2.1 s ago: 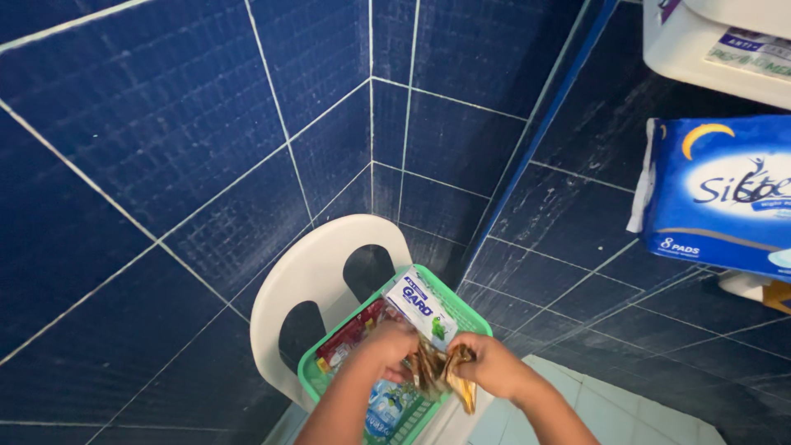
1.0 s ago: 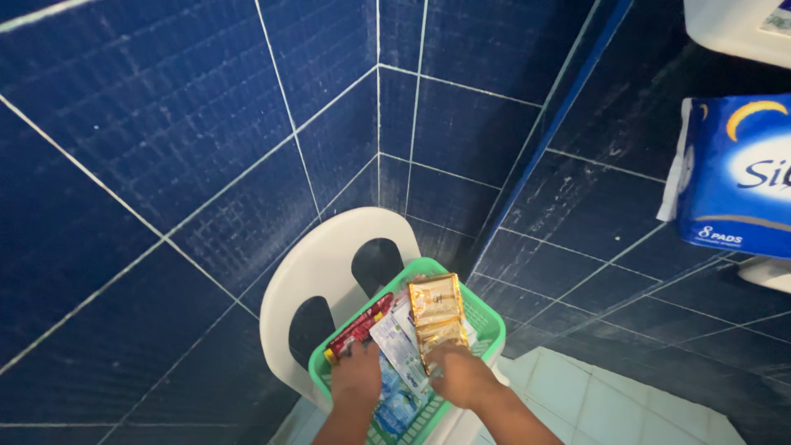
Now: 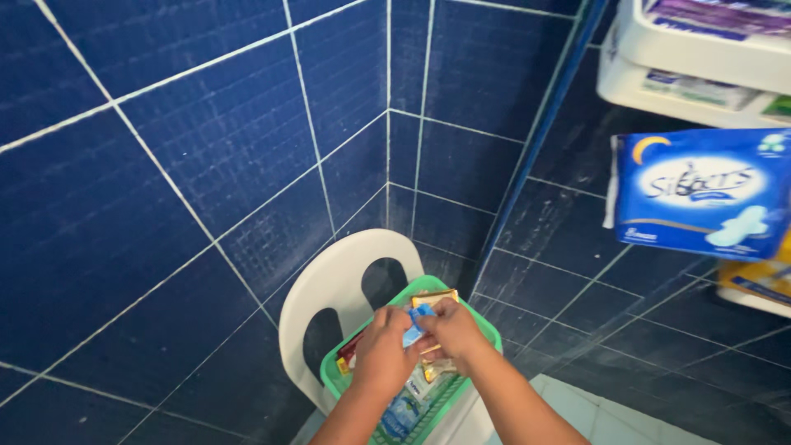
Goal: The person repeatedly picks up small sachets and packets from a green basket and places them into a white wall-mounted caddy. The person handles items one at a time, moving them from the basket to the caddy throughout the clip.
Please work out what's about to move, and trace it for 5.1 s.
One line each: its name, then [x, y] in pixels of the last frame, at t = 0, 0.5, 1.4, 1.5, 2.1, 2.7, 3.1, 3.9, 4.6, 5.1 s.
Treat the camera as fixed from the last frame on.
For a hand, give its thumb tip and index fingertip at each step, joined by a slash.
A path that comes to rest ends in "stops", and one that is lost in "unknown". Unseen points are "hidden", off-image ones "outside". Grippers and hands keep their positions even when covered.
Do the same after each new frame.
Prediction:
blue Hygienix sachet: [417, 325] [489, 314] [752, 243] outside outside outside outside outside hidden outside
left hand: [414, 348]/[407, 323] [472, 330]/[472, 317] [660, 270]/[653, 241] [725, 255]/[713, 207] [726, 260]/[718, 256] outside outside outside unknown
right hand: [419, 318]/[425, 317] [503, 281]/[506, 281] [773, 184]/[761, 163] outside outside outside outside outside unknown

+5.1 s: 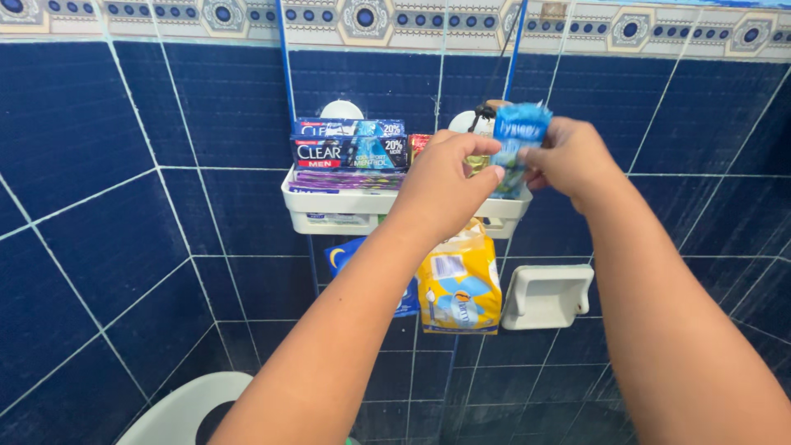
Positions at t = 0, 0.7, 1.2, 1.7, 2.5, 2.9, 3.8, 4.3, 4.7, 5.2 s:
blue Hygienix sachet: [517, 148] [505, 163] [502, 160] [502, 159] [510, 159] [526, 164] stops
left hand: [501, 174]/[496, 149] [495, 202]/[493, 180] [509, 220]/[507, 207] [521, 225]/[516, 217] [540, 227]/[524, 207] [382, 239]/[378, 211] outside outside outside outside
right hand: [519, 155]/[520, 148] [504, 187]/[527, 157] [504, 188]/[506, 174] [512, 175]/[516, 165] [527, 164]/[541, 133] [377, 211]/[378, 185] outside outside outside [213, 423]/[220, 427]

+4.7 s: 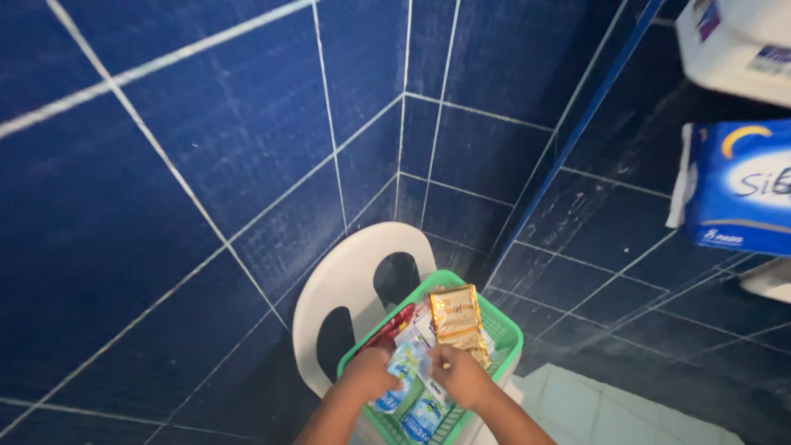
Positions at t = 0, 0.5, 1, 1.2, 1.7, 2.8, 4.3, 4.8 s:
blue Hygienix sachet: [399, 375] [475, 333] [534, 287] [518, 299] [640, 345] hidden outside outside
left hand: [401, 387]/[392, 369] [473, 350]/[472, 338] [475, 260]/[479, 240] [499, 240]/[505, 229] [627, 297]/[611, 276] unknown
right hand: [429, 371]/[429, 356] [479, 294]/[481, 300] [575, 274]/[573, 281] [554, 314]/[545, 294] [634, 312]/[627, 283] unknown

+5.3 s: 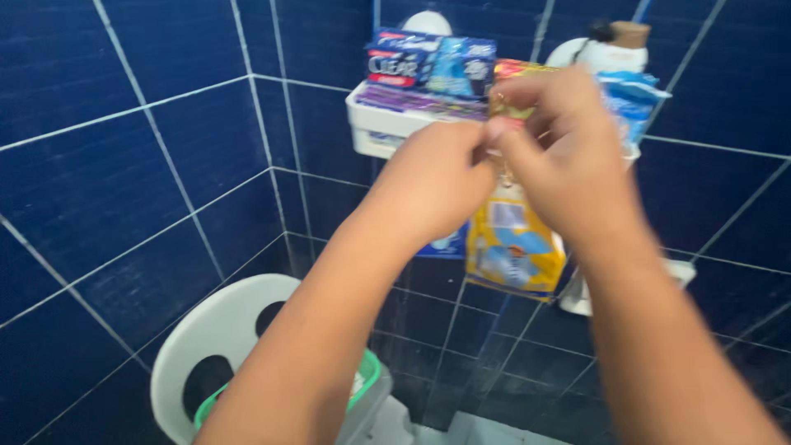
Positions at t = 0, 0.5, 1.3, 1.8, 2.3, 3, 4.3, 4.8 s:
blue Hygienix sachet: hidden [221, 444] outside [249, 412] [230, 323] [195, 310] [155, 311] [166, 260]
left hand: [497, 163]/[499, 156] [286, 333]/[291, 326] outside [253, 421]/[255, 407] [243, 319]/[249, 321] [233, 271]/[240, 274] [250, 300]/[263, 294] [269, 302]/[282, 306]
right hand: [490, 133]/[502, 98] [266, 326]/[262, 324] [277, 419]/[278, 413] [271, 393]/[278, 390] [283, 323]/[290, 323] [272, 307]/[278, 292] [247, 243]/[273, 260] [305, 185]/[322, 225]

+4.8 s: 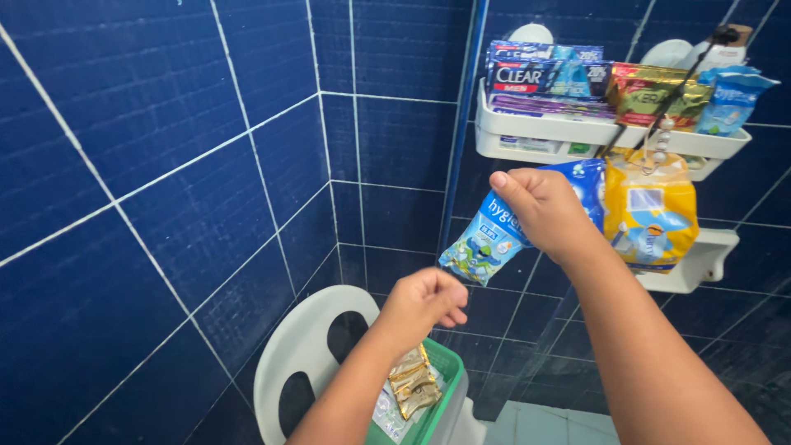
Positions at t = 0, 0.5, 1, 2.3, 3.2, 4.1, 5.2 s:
blue Hygienix sachet: [487, 240] [567, 226] [759, 113] [750, 91] [761, 72] [766, 67] [742, 73]
left hand: [458, 287]/[461, 291] [530, 250]/[536, 261] outside/[775, 154] [782, 113]/[790, 110] [787, 121]/[790, 117] outside [569, 205]/[570, 169]
right hand: [495, 179]/[508, 213] [592, 152]/[606, 184] outside outside/[790, 84] outside outside [613, 163]/[621, 130]

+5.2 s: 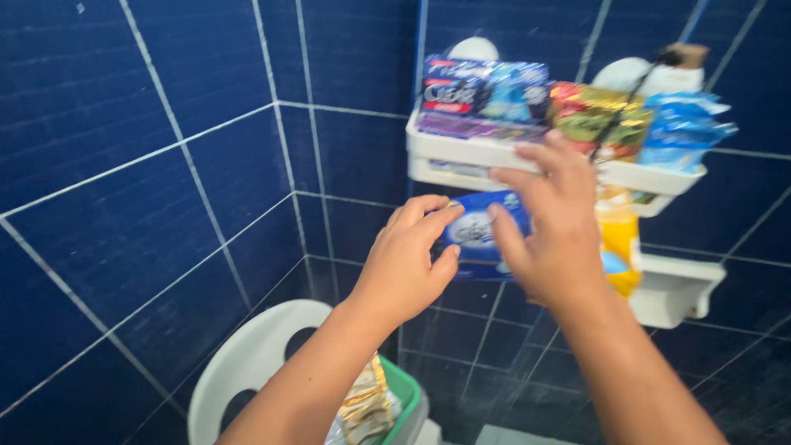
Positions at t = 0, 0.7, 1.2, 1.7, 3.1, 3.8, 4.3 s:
strip of gold sachets: [366, 402] [366, 402] [346, 387] [363, 385] [304, 373] [274, 348] [300, 350]
left hand: [455, 253]/[458, 211] [338, 385]/[343, 373] [340, 410]/[338, 398] [357, 387]/[357, 367] [258, 381]/[255, 322] [263, 318]/[277, 319] [278, 348]/[299, 325]
right hand: [497, 210]/[499, 174] [338, 389]/[332, 372] [348, 422]/[347, 410] [373, 420]/[387, 411] [317, 319]/[317, 319] [333, 262]/[307, 284] [295, 253]/[305, 259]

